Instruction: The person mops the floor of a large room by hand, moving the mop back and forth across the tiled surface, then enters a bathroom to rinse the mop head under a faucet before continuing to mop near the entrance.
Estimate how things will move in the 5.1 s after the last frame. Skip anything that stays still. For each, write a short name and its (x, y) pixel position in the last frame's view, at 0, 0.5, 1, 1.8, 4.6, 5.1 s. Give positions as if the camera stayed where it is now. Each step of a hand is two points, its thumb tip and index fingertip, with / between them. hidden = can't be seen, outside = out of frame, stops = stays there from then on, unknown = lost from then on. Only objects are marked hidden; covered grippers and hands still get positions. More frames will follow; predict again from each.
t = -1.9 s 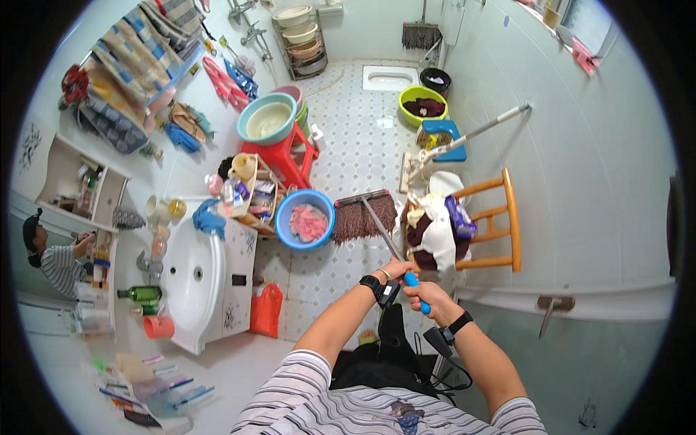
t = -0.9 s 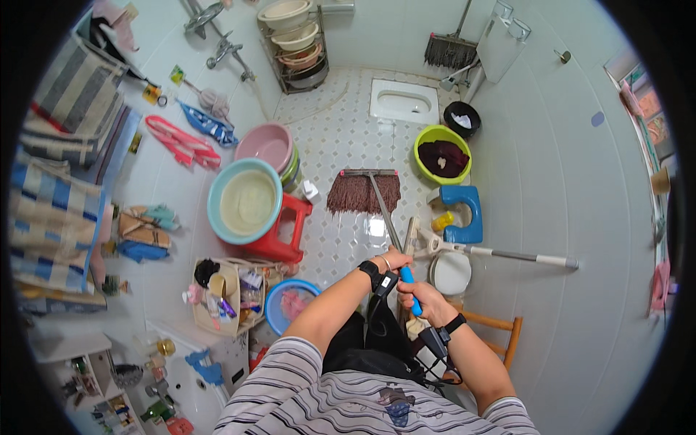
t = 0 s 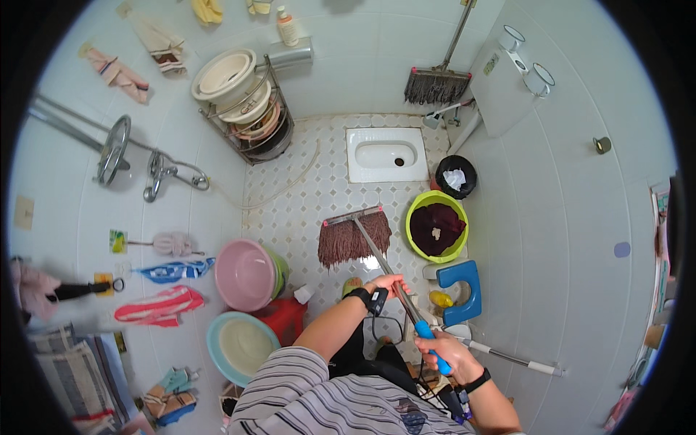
brown string mop with blue grip: (356, 233) (354, 176) (342, 165) (317, 166) hidden hidden
translucent white water hose: (265, 202) (265, 202) (265, 202) (265, 202) (265, 216) (259, 202)
left hand: (402, 275)/(402, 281) (402, 242)/(399, 248) (403, 267)/(403, 277) (218, 216)/(215, 212) (306, 184)/(304, 181) (312, 165)/(311, 166)
right hand: (418, 342)/(423, 343) (401, 314)/(406, 310) (427, 359)/(427, 354) (474, 181)/(471, 189) unknown

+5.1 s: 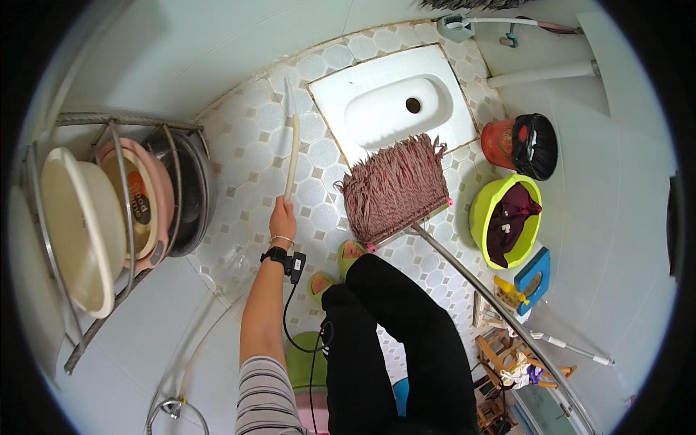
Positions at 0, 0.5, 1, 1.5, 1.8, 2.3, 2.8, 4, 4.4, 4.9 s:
brown string mop with blue grip: hidden (412, 201) (448, 226) (481, 248) (474, 250) (481, 269) (477, 268) (528, 319) (517, 319) (512, 315)
translucent white water hose: (241, 296) (224, 390) (346, 402) (352, 399) (326, 396) (319, 413) (334, 404) (352, 391) (339, 382) (341, 383)
left hand: (289, 203)/(286, 201) (303, 235)/(302, 265) (460, 308)/(439, 322) (450, 300)/(435, 293) (419, 301)/(407, 297) (424, 332)/(415, 317) (422, 335)/(409, 319) (429, 326)/(410, 324) (406, 323)/(398, 308) (405, 324)/(396, 328)

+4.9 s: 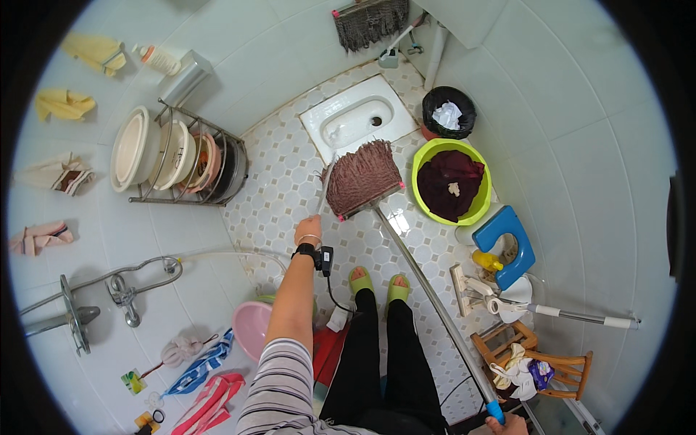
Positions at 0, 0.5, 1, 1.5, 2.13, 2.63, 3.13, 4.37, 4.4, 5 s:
translucent white water hose: (272, 257) (275, 267) (277, 264) (270, 266) (279, 265) (276, 268) (282, 265) (279, 269) (277, 271) (269, 271)
left hand: (316, 215)/(316, 226) (337, 227)/(335, 232) (342, 233)/(340, 237) (325, 249)/(324, 256) (345, 232)/(347, 241) (331, 242)/(329, 244) (346, 239)/(348, 247) (346, 240)/(345, 245) (348, 240)/(346, 245) (330, 255)/(329, 255)

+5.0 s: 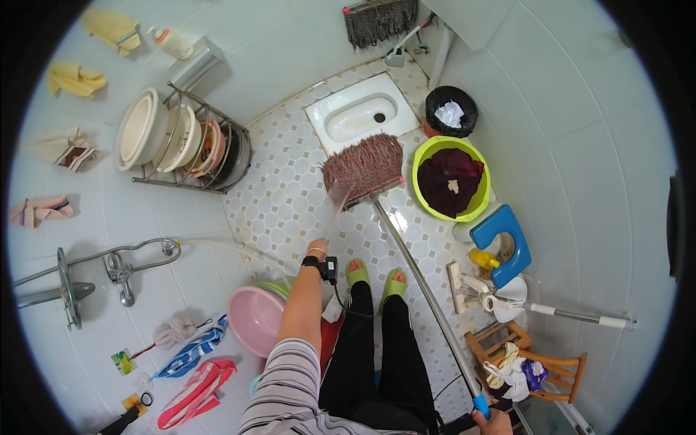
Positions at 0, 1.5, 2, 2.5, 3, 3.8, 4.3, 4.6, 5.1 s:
brown string mop with blue grip: (363, 173) (331, 176) (280, 185) (296, 180) (297, 158) (334, 149) (332, 151) (307, 143) (187, 94)
translucent white water hose: (266, 258) (253, 258) (231, 256) (238, 255) (216, 261) (232, 251) (233, 246) (222, 249) (220, 246)
left hand: (327, 244)/(327, 244) (323, 237)/(321, 237) (308, 250)/(306, 248) (317, 231)/(317, 239) (280, 248)/(279, 252) (296, 258)/(294, 255) (318, 229)/(315, 238) (286, 245)/(286, 242) (272, 234)/(278, 240)
right hand: (477, 414)/(485, 419) (513, 395)/(488, 394) (481, 364)/(456, 360) (471, 345)/(447, 346) (466, 270)/(434, 281) (423, 199)/(402, 210) (429, 202)/(406, 213) (422, 108)/(436, 113) outside

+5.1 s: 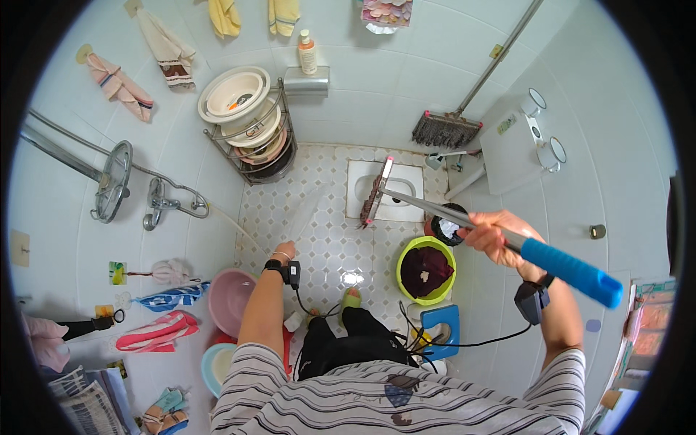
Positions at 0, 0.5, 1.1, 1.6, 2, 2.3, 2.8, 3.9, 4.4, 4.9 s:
brown string mop with blue grip: (376, 192) (354, 241) (352, 266) (351, 270) (351, 269) (357, 267) (354, 265) (354, 271) (352, 272) (329, 269)
translucent white water hose: (246, 233) (241, 242) (247, 256) (244, 255) (244, 255) (250, 257) (245, 257) (242, 257) (243, 255) (227, 250)
left hand: (291, 246)/(292, 253) (292, 258)/(293, 256) (311, 275)/(310, 273) (302, 276)/(302, 273) (299, 276)/(299, 274) (308, 274)/(306, 276) (307, 279)/(305, 279) (303, 279)/(301, 276) (305, 277)/(305, 273) (281, 263)/(281, 268)
right hand: (473, 215)/(467, 231) (395, 314)/(397, 313) (394, 386)/(392, 368) (382, 393)/(379, 382) (390, 427)/(389, 410) (377, 399)/(374, 390) (385, 397)/(382, 389) (387, 395)/(384, 389) (387, 395)/(383, 386) (387, 361)/(394, 345)

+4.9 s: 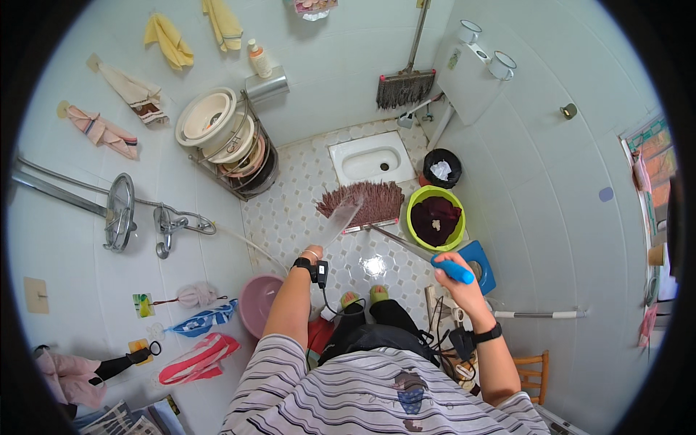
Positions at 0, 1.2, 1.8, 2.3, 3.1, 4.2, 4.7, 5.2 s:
brown string mop with blue grip: (362, 207) (361, 139) (361, 142) (363, 139) (373, 178) (392, 194) (389, 190) (380, 191)
translucent white water hose: (263, 252) (274, 220) (270, 222) (281, 228) (290, 241) (294, 241) (282, 246) (274, 240)
left hand: (317, 251)/(319, 256) (317, 225)/(319, 232) (327, 231)/(328, 239) (337, 226)/(335, 231) (358, 242)/(357, 243) (370, 241)/(369, 242) (360, 239)/(359, 241) (333, 251)/(331, 250)
right hand: (440, 277)/(441, 261) (400, 107)/(403, 114) (391, 106)/(393, 113) (402, 115)/(408, 121) (421, 253)/(426, 256) (424, 263)/(430, 266) (421, 261)/(426, 264) (424, 250)/(428, 253)

